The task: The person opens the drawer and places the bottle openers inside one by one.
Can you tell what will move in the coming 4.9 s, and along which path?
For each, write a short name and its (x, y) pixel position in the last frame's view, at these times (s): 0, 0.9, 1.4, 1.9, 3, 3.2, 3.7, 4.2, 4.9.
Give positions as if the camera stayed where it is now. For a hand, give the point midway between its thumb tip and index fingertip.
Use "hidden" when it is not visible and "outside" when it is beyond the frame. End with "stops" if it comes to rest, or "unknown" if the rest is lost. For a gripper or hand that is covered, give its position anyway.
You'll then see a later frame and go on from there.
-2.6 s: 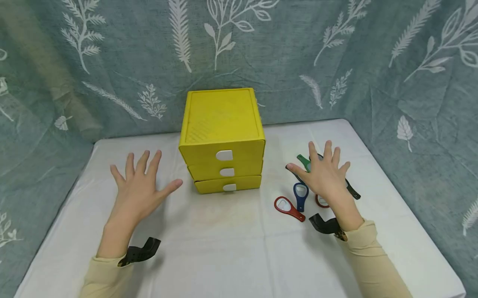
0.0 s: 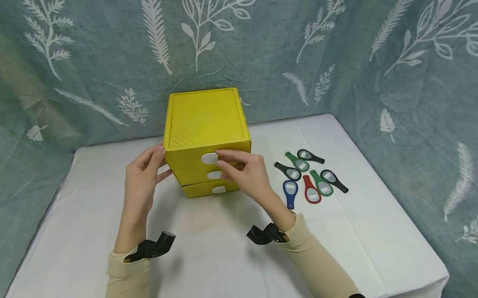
yellow plastic drawer with white handle: (208, 156) (207, 156) (207, 157) (208, 158) (208, 177) stops
right hand: (209, 159) (208, 157) (203, 156) (205, 160) (208, 190) (208, 190) (209, 191) (210, 192) (266, 184)

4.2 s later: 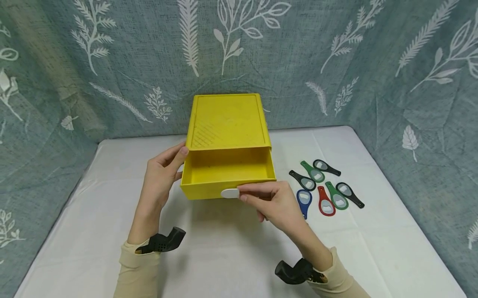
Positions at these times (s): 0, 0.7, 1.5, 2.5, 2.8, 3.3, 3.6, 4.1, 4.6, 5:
red bottle opener: (303, 219) (303, 219) (293, 215) (293, 217) (291, 218) (289, 219) (289, 220) (287, 221) stops
right hand: (230, 193) (284, 190) (285, 211) (285, 214) (283, 215) (282, 218) stops

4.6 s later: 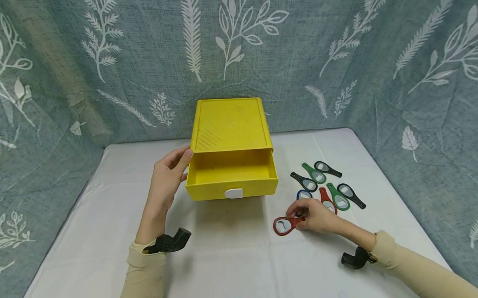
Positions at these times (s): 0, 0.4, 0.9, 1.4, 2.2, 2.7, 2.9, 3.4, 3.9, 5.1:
red bottle opener: (288, 224) (287, 221) (286, 220) (289, 209) (302, 171) (276, 154) (266, 146) (244, 150) (233, 176) (233, 176)
right hand: (281, 219) (281, 220) (279, 219) (284, 208) (295, 175) (271, 159) (261, 153) (241, 154) (234, 154) (298, 183)

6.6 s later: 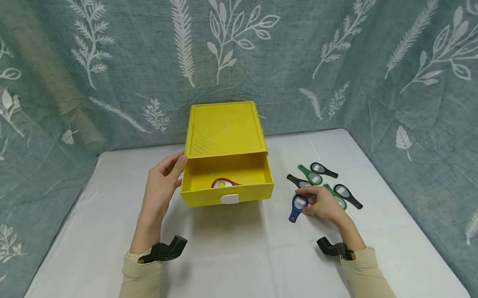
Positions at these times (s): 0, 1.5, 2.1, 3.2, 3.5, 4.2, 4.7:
blue bottle opener: (298, 207) (296, 207) (296, 207) (296, 191) (298, 178) (280, 153) (238, 158)
right hand: (288, 200) (285, 205) (285, 203) (287, 187) (291, 174) (276, 148) (237, 152)

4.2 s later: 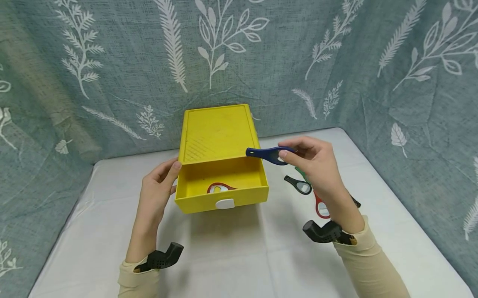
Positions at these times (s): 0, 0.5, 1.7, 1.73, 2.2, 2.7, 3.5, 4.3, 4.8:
blue bottle opener: (273, 155) (231, 161) (220, 187) stops
right hand: (269, 150) (229, 155) (251, 150) (253, 149) (275, 155) (282, 166) (280, 179) (291, 184) (290, 185)

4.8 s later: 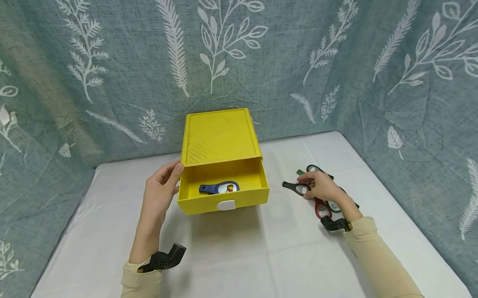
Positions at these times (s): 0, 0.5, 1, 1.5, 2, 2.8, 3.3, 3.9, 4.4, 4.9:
black bottle opener: (297, 188) (298, 187) (300, 186) (295, 188) (294, 182) (299, 158) (283, 152) (246, 162) (237, 168) (249, 189)
right hand: (289, 187) (289, 186) (289, 187) (289, 187) (290, 180) (295, 159) (282, 153) (248, 161) (241, 160) (252, 165)

